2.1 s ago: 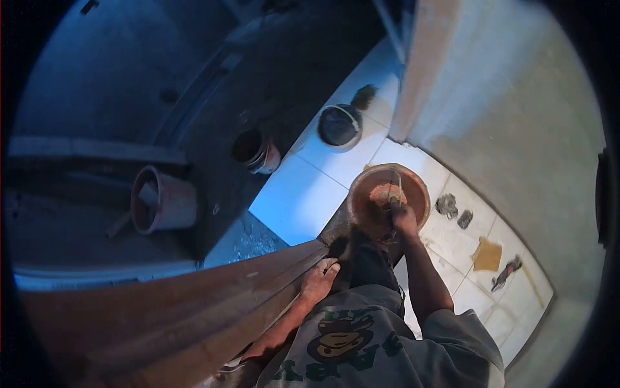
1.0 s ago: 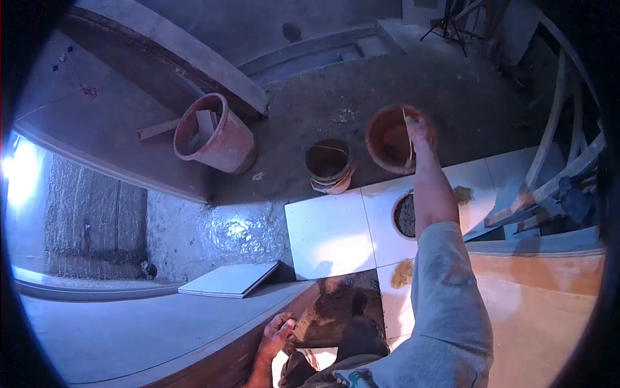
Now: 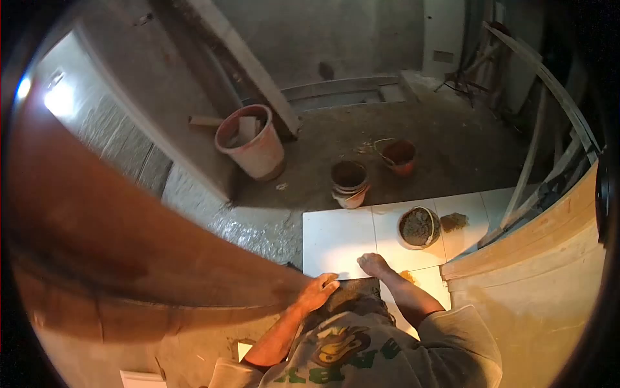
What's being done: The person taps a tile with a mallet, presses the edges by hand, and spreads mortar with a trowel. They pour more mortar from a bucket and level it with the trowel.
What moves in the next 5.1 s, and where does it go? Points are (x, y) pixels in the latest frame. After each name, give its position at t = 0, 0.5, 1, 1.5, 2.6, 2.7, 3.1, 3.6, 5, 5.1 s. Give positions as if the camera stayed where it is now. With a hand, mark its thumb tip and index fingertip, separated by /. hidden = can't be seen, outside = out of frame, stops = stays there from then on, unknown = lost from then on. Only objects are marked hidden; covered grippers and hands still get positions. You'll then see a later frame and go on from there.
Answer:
left hand: (337, 284)/(334, 277) (262, 339)/(263, 335) (235, 387)/(240, 385) (188, 379)/(193, 378) outside outside outside unknown
right hand: (356, 263)/(361, 263) (275, 337)/(284, 333) (219, 332)/(226, 329) (161, 319)/(167, 320) (120, 372)/(123, 371) (119, 377)/(122, 376) outside outside outside outside

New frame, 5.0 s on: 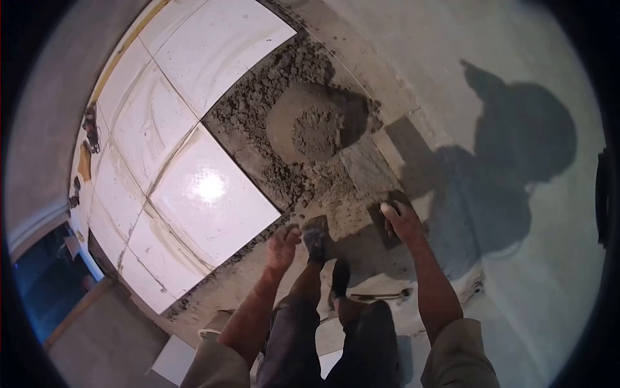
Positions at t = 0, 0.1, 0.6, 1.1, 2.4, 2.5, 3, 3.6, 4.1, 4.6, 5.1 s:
rectangular flat trowel: (376, 184) (374, 153) (393, 93) (333, 120) (356, 74) (340, 66) (340, 52) (321, 43) (334, 38) (317, 54) (320, 71)
left hand: (297, 227)/(297, 225) (292, 211)/(291, 210) (278, 172)/(275, 170) (285, 165)/(275, 162) (310, 72)/(300, 66) (292, 79)/(281, 75) (260, 152)/(254, 148) (270, 159)/(264, 154) (263, 166)/(258, 161) stops
right hand: (382, 211)/(385, 211) (381, 184)/(387, 182) (394, 107)/(401, 118) (328, 142)/(342, 140) (349, 82)/(357, 83) (333, 75)/(341, 70) (332, 67)/(344, 65) (315, 52)/(329, 49) (323, 48)/(337, 46) (315, 63)/(328, 65) (315, 60)/(328, 72)

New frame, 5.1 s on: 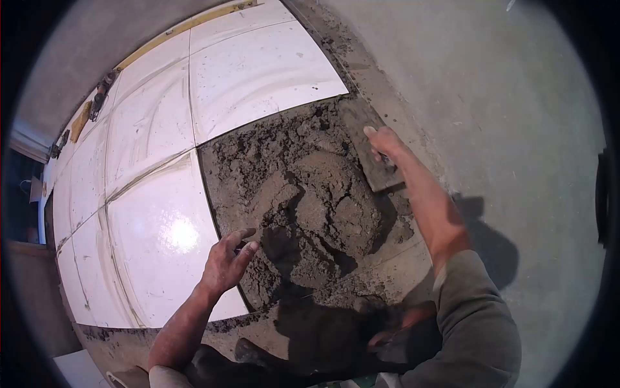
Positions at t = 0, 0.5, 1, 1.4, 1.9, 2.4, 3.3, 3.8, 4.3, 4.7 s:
rectangular flat trowel: (367, 143) (366, 134) (366, 140) (344, 138) (310, 149) (271, 172) (421, 199) (358, 233) (365, 263) (423, 188)
left hand: (257, 243)/(250, 231) (252, 247)/(248, 238) (247, 258)/(243, 245) (226, 270)/(223, 259) (204, 289)/(204, 277) (204, 303)/(203, 290) (256, 270)/(249, 256) (287, 272)/(278, 252) (271, 270)/(259, 251) (262, 266)/(252, 248)
right hand: (366, 127)/(375, 148) (363, 113)/(377, 133) (362, 120)/(372, 139) (336, 112)/(347, 129) (300, 124)/(311, 141) (257, 150)/(266, 162) (425, 210)/(434, 208) (342, 252)/(355, 249) (373, 263)/(372, 272) (409, 206)/(420, 202)

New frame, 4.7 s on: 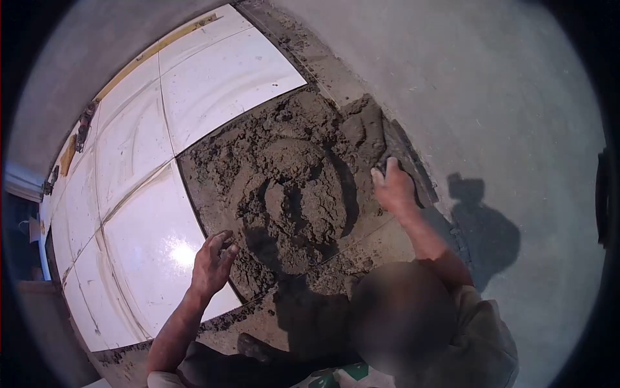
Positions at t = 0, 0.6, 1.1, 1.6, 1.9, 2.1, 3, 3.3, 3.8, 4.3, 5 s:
rectangular flat trowel: (386, 153) (386, 148) (332, 135) (364, 168) (369, 159) (365, 153) (316, 197) (334, 199) (401, 200) (387, 189) (389, 230)
left hand: (237, 246)/(229, 233) (239, 246)/(232, 233) (235, 252)/(229, 241) (224, 253)/(218, 241) (220, 250)/(215, 239) (221, 248)/(215, 237) (222, 251)/(218, 240) (217, 255)/(212, 244) (221, 258)/(214, 244) (222, 256)/(217, 243) (213, 262)/(207, 250)
right hand: (374, 173)/(386, 168) (386, 162)/(397, 160) (336, 128)/(349, 141) (356, 170)/(373, 173) (373, 171)/(385, 173) (364, 162)/(375, 167) (302, 197)/(313, 203) (348, 206)/(351, 213) (388, 229)/(395, 212) (394, 178)/(404, 193) (389, 237)/(403, 237)

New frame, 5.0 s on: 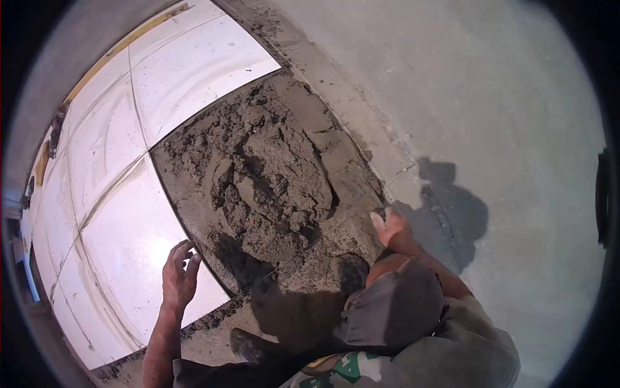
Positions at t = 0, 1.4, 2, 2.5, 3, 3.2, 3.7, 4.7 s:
rectangular flat trowel: (372, 209) (293, 176) (231, 96) (283, 114) (249, 182) (299, 246) (337, 233) (367, 206)
thin guide string: (325, 233) (325, 233) (325, 233) (325, 233) (325, 233) hidden hidden (285, 301)
left hand: (197, 256)/(190, 244) (190, 261)/(183, 248) (187, 283)/(177, 273) (187, 267)/(178, 256) (192, 273)/(183, 259) (199, 283)/(194, 273) (245, 283)/(244, 267) (255, 298)/(255, 292)
right hand: (373, 215)/(387, 215) (284, 178)/(303, 176) (244, 117)/(241, 107) (290, 119)/(305, 113) (276, 183)/(290, 168) (320, 259)/(329, 241) (349, 246)/(368, 238) (374, 216)/(390, 209)

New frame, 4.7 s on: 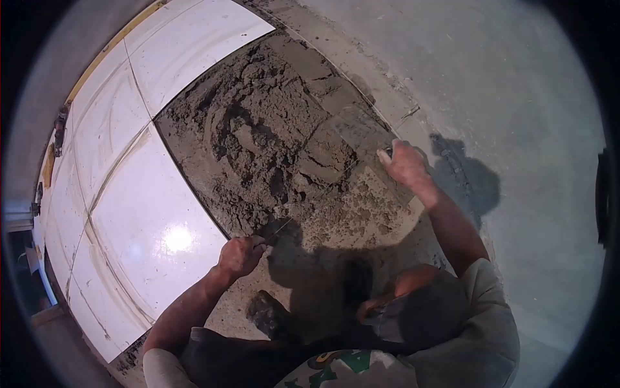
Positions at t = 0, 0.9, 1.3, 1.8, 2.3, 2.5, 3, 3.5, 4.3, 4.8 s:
rectangular flat trowel: (373, 144) (318, 154) (239, 85) (247, 126) (263, 174) (259, 158) (278, 198) (262, 158) (267, 165) (257, 187)
thin guide string: (286, 224) (272, 231) (280, 223) (297, 200) (294, 205) (295, 206) (270, 232) (283, 217) (266, 237) (265, 235)
left hand: (263, 248)/(263, 243) (251, 254)/(249, 249) (255, 246)/(254, 241) (248, 242)/(248, 239) (248, 243)/(246, 241) (249, 245)/(248, 241) (240, 263)/(238, 259) (239, 256)/(235, 253) (236, 263)/(234, 261) (235, 262)/(233, 258)
right hand: (381, 152)/(398, 146) (343, 171)/(358, 159) (250, 93)/(257, 80) (259, 130)/(265, 120) (271, 184)/(275, 170) (273, 171)/(278, 159) (291, 210)/(297, 195) (273, 165)/(281, 150) (276, 171)/(284, 152) (259, 192)/(269, 172)

